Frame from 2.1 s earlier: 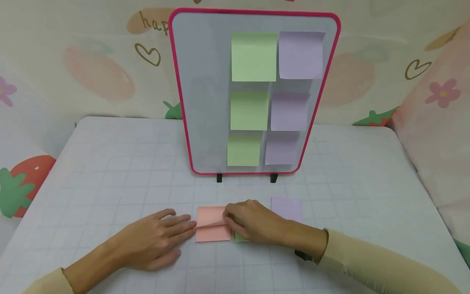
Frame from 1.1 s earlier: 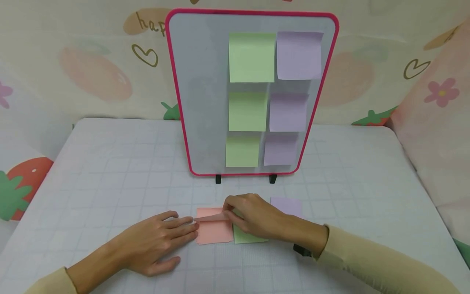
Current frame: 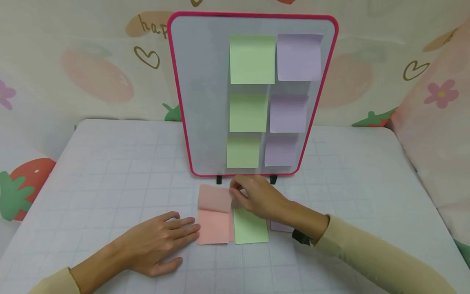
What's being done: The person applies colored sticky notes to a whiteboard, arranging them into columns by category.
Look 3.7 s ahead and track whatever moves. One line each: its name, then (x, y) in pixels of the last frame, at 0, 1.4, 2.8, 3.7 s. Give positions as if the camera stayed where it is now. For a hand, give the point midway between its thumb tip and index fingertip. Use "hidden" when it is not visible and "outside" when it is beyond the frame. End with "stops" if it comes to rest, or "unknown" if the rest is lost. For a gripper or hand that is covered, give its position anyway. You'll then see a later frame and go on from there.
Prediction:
pink sticky note: (215, 198) (217, 166) (204, 72) hidden
right hand: (228, 190) (232, 167) (231, 82) unknown

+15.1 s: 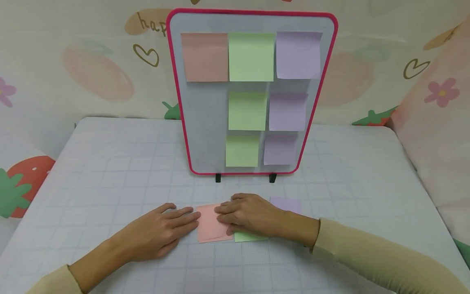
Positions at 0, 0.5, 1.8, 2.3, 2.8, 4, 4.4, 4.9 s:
pink sticky note: (213, 222) (212, 221) (210, 216) (211, 216) (211, 219) (212, 207) (212, 204) (211, 196)
left hand: (190, 224) (189, 225) (189, 232) (192, 234) stops
right hand: (221, 220) (221, 219) (218, 217) (218, 217) (221, 225) (225, 205) (225, 199) (222, 188)

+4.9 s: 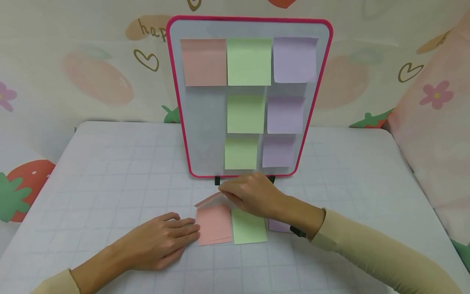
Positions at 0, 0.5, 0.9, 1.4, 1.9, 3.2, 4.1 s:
pink sticky note: (211, 198) (202, 171) (199, 150) (203, 123) (205, 113) (207, 114) hidden
right hand: (221, 190) (216, 171) (213, 153) (217, 131) (220, 122) (220, 123) unknown

